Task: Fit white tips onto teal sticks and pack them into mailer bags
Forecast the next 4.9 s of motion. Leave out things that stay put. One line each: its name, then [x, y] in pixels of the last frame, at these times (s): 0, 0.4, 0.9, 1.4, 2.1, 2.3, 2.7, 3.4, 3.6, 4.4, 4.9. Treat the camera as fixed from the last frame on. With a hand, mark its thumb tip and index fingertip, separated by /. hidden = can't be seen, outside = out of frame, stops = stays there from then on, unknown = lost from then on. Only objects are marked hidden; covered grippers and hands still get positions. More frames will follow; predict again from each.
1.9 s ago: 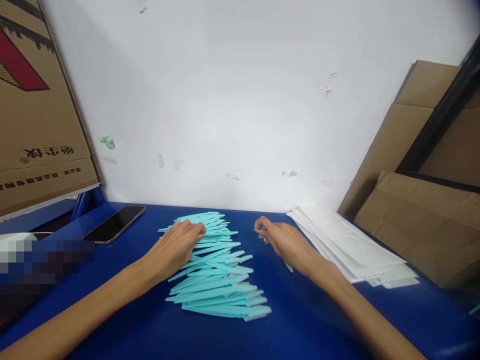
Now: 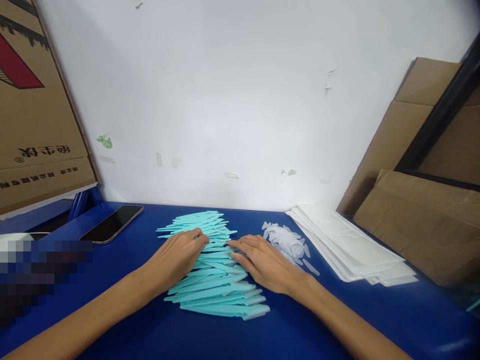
translucent white tip: hidden hidden hidden [257, 235] [263, 229] [264, 229] [267, 229] [247, 240] [248, 246] [243, 234] [238, 243]
left hand: [202, 243]/[208, 246] [198, 244]/[199, 249] [197, 243]/[197, 248] [200, 241]/[199, 247] [203, 239]/[205, 243] [204, 240]/[206, 243] [204, 241]/[206, 245] [200, 238]/[208, 240] [198, 238]/[209, 239] [204, 239]/[213, 240] [212, 247]/[222, 244]
right hand: [234, 255]/[226, 245] [243, 241]/[233, 236] [267, 234]/[265, 235] [257, 237]/[252, 234] [262, 235]/[253, 230] [263, 231]/[255, 225] [267, 236]/[259, 230] [247, 245]/[237, 238] [248, 246]/[250, 246] [245, 236]/[242, 235] [239, 244]/[235, 244]

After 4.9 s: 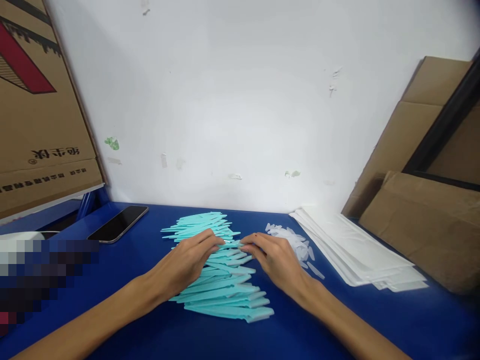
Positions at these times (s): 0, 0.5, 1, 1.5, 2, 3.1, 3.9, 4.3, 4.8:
teal stick: hidden hidden hidden hidden [203, 248] [211, 236] [214, 244] [215, 256] [217, 257]
translucent white tip: hidden hidden hidden hidden [276, 238] [256, 232] [243, 245] [241, 250] [238, 256]
left hand: [216, 248]/[226, 245] [213, 247]/[217, 250] [217, 255]/[220, 259] [196, 241]/[201, 246] [201, 245]/[201, 251] [209, 236]/[212, 237] [214, 246]/[220, 245] [205, 255]/[226, 259] [217, 258]/[220, 262]
right hand: [243, 245]/[238, 245] [239, 255]/[229, 240] [238, 255]/[229, 248] [247, 243]/[241, 243] [276, 238]/[280, 242] [255, 229]/[257, 232] [243, 247]/[236, 233] [237, 262]/[227, 252] [239, 251]/[231, 239]

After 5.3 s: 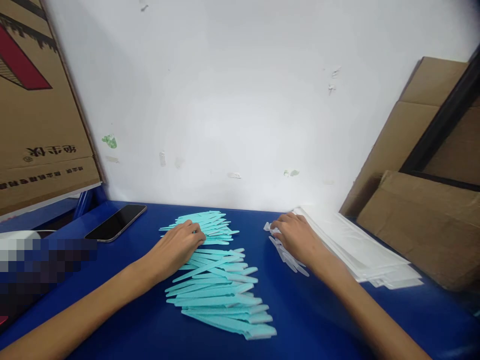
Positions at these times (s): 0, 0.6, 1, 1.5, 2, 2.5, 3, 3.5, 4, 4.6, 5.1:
teal stick: [205, 243] [205, 244] [208, 239] [211, 235] [212, 233] [214, 238] [214, 239] [213, 253] stops
translucent white tip: hidden [263, 236] [253, 235] [246, 237] [248, 233] [246, 239] [242, 239] [239, 252] stops
left hand: [200, 239]/[202, 246] [200, 240]/[198, 247] [203, 235]/[204, 243] [210, 236]/[211, 236] [209, 235]/[210, 240] [212, 241]/[215, 241] [213, 242]/[216, 242] [216, 253]/[215, 261] [196, 237]/[197, 232] [193, 232]/[194, 234] [194, 233]/[194, 235]
right hand: [276, 231]/[271, 230] [265, 235]/[266, 239] [256, 232]/[247, 226] [250, 238]/[245, 236] [248, 236]/[246, 235] [246, 242]/[242, 240] [245, 243]/[242, 241] [240, 252]/[238, 253] [252, 235]/[250, 235] [281, 231]/[275, 233] [287, 241]/[280, 245]

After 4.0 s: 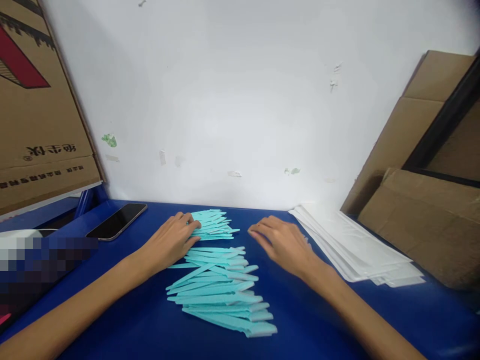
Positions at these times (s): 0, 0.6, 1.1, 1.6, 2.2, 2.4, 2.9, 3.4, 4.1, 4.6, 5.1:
teal stick: hidden hidden hidden [209, 229] [215, 227] [216, 230] [218, 231] [219, 230] [220, 241] [213, 250] [217, 250]
translucent white tip: hidden hidden [282, 238] [267, 228] [255, 230] [254, 231] [253, 229] [255, 225] [246, 236] [240, 249] [239, 249]
left hand: [196, 236]/[198, 231] [194, 231]/[195, 233] [195, 231]/[194, 233] [196, 230]/[193, 235] [202, 226]/[208, 226] [210, 232]/[210, 229] [211, 233]/[207, 239] [209, 233]/[205, 239] [219, 245]/[213, 252] [213, 233]/[204, 244] [208, 232]/[204, 242]
right hand: [253, 233]/[250, 234] [282, 229]/[276, 232] [288, 240]/[281, 244] [265, 226]/[264, 229] [256, 230]/[249, 230] [253, 229]/[254, 234] [253, 224]/[251, 232] [257, 221]/[253, 227] [247, 235]/[243, 240] [239, 246]/[238, 252] [279, 222]/[276, 224]

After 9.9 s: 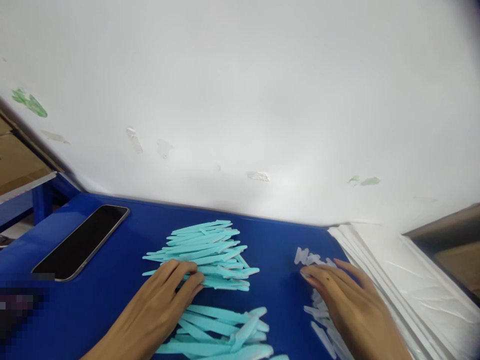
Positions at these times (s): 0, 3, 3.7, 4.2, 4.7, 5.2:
teal stick: [206, 285] [209, 294] [229, 321] [230, 354] [229, 340] hidden
translucent white tip: hidden [310, 299] [283, 327] [266, 358] [259, 340] hidden
left hand: [193, 283]/[202, 277] [162, 301]/[206, 293] [202, 326]/[220, 315] unknown
right hand: [324, 284]/[305, 277] [310, 298]/[306, 303] [291, 331]/[282, 328] outside outside/[262, 346] [292, 315]/[276, 307]

